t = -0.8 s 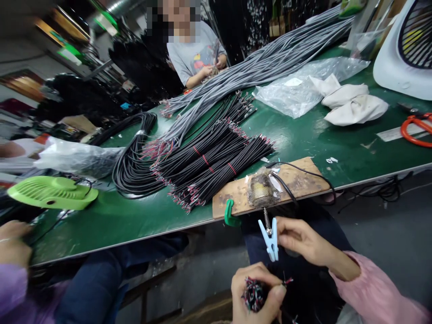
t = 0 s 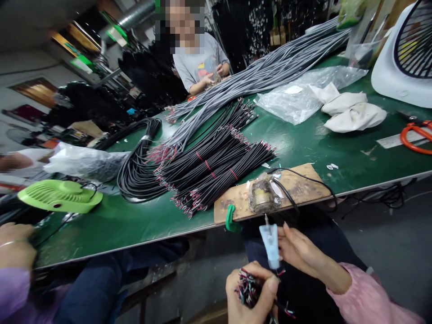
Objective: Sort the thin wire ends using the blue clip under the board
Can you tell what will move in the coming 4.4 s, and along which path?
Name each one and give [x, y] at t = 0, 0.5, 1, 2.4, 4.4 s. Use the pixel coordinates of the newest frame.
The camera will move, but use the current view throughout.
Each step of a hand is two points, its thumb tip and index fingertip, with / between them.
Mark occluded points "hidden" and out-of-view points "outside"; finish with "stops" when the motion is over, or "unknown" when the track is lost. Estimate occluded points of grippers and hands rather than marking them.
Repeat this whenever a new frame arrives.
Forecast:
bunch of black cables with thin colored wire ends: [251, 290] [270, 292] [263, 291] [260, 291] [267, 299]
left hand: [273, 277]/[271, 289] [286, 284]/[273, 277] [281, 285]/[272, 284] [279, 280]/[279, 289] [282, 287]/[279, 283]
right hand: [283, 225]/[267, 242] [277, 283]/[281, 290] [283, 273]/[288, 282] [282, 268]/[286, 279] [278, 275]/[281, 282]

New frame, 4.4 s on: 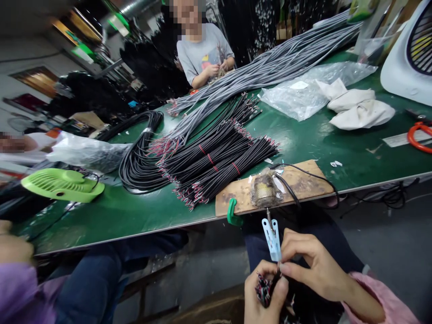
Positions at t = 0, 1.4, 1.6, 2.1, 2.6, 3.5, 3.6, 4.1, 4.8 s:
bunch of black cables with thin colored wire ends: [266, 290] [259, 285] [261, 285] [260, 285] [253, 282] [272, 288] [270, 289] [266, 288] [267, 281]
left hand: [282, 279]/[278, 275] [274, 272]/[274, 284] [273, 271]/[273, 283] [278, 272]/[279, 285] [279, 272]/[278, 277] [289, 282]/[281, 277] [286, 280]/[280, 277] [279, 278]/[273, 275] [274, 266]/[268, 263]
right hand: [278, 267]/[281, 274] [281, 261]/[279, 268] [280, 261]/[278, 269] [279, 264]/[282, 273] [268, 218]/[266, 240] [280, 266]/[285, 274] [280, 263]/[286, 272] [289, 258]/[284, 266] [297, 266]/[281, 267]

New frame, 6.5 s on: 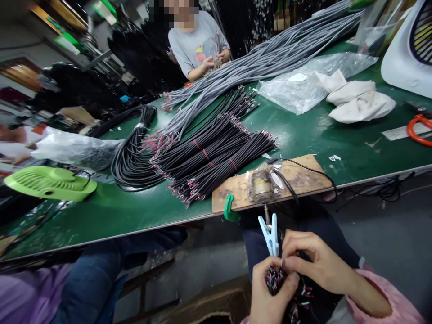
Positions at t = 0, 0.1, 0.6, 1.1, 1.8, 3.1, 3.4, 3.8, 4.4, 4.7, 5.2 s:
bunch of black cables with thin colored wire ends: [274, 279] [276, 278] [267, 277] [267, 278] [267, 279] [254, 272] [255, 278] [265, 279] [270, 276] [271, 274] [271, 273]
left hand: [292, 275]/[282, 266] [294, 275]/[282, 264] [284, 266]/[280, 276] [284, 268]/[280, 278] [281, 268]/[280, 278] [278, 259]/[277, 269] [276, 268]/[272, 280] [279, 271]/[271, 267] [286, 262]/[279, 263] [285, 262]/[275, 256] [285, 263]/[276, 257]
right hand: [282, 260]/[283, 269] [282, 271]/[286, 274] [285, 257]/[286, 269] [284, 259]/[282, 267] [277, 262]/[281, 270] [277, 212]/[262, 231] [280, 226]/[275, 236] [275, 269]/[274, 269] [285, 249]/[288, 261] [280, 257]/[286, 259] [277, 258]/[280, 261]

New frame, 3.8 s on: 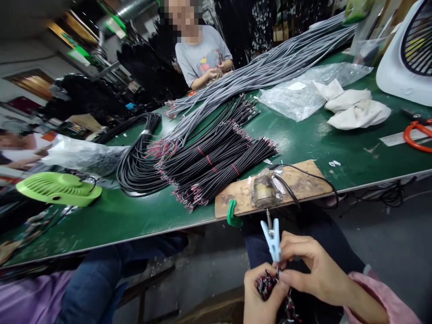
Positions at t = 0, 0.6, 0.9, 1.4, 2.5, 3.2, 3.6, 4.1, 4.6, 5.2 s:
bunch of black cables with thin colored wire ends: [267, 285] [273, 282] [274, 280] [274, 279] [269, 286] [260, 293] [257, 282] [257, 288] [270, 283] [267, 288]
left hand: [282, 277]/[273, 274] [288, 268]/[281, 269] [288, 268]/[278, 262] [288, 269]/[278, 263] [284, 270]/[289, 278] [280, 281]/[282, 281] [278, 270]/[276, 271] [279, 275]/[279, 275] [288, 274]/[280, 270] [279, 277]/[274, 278]
right hand: [277, 274]/[276, 274] [287, 255]/[291, 267] [283, 263]/[288, 265] [280, 264]/[283, 267] [283, 267]/[280, 265] [278, 236]/[274, 244] [271, 222]/[265, 242] [280, 228]/[273, 237] [276, 284]/[275, 278] [280, 259]/[280, 271]

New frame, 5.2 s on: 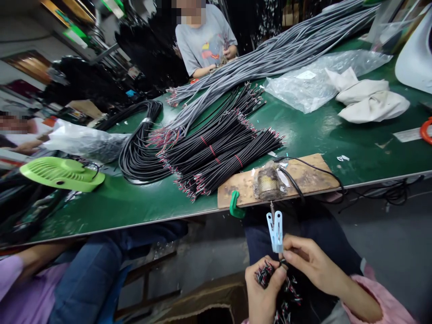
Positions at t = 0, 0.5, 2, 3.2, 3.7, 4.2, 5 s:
bunch of black cables with thin colored wire ends: [267, 276] [269, 278] [261, 282] [271, 278] [266, 274] [270, 272] [271, 278]
left hand: [279, 267]/[273, 267] [281, 265]/[274, 266] [286, 277]/[284, 281] [290, 273]/[280, 269] [281, 263]/[279, 274] [287, 262]/[284, 268] [282, 269]/[283, 274]
right hand: [281, 251]/[280, 262] [287, 254]/[287, 264] [285, 227]/[274, 239] [274, 275]/[278, 271] [285, 247]/[285, 258] [279, 249]/[284, 261] [286, 269]/[284, 270]

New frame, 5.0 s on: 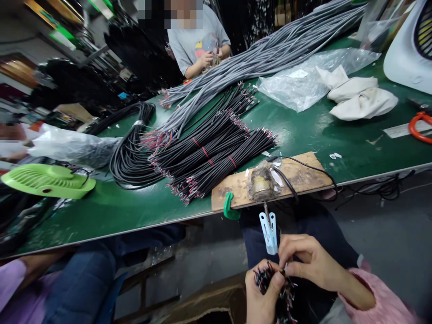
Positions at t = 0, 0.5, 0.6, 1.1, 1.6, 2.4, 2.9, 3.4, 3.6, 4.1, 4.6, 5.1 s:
bunch of black cables with thin colored wire ends: [267, 280] [264, 280] [263, 282] [255, 281] [253, 279] [246, 277] [246, 274] [246, 271] [246, 270] [246, 270] stops
left hand: [278, 270]/[279, 274] [281, 280]/[279, 278] [283, 279]/[281, 278] [279, 275]/[276, 275] [278, 273]/[275, 272] [271, 271]/[269, 270] unknown
right hand: [281, 270]/[280, 271] [286, 266]/[286, 273] [281, 247]/[286, 256] [274, 225]/[269, 234] [270, 234]/[272, 243] [267, 217]/[252, 237] [277, 211]/[258, 231] [275, 215]/[264, 237] [275, 215]/[265, 238] [272, 217]/[265, 238] [272, 217]/[266, 237] [279, 210]/[268, 233]

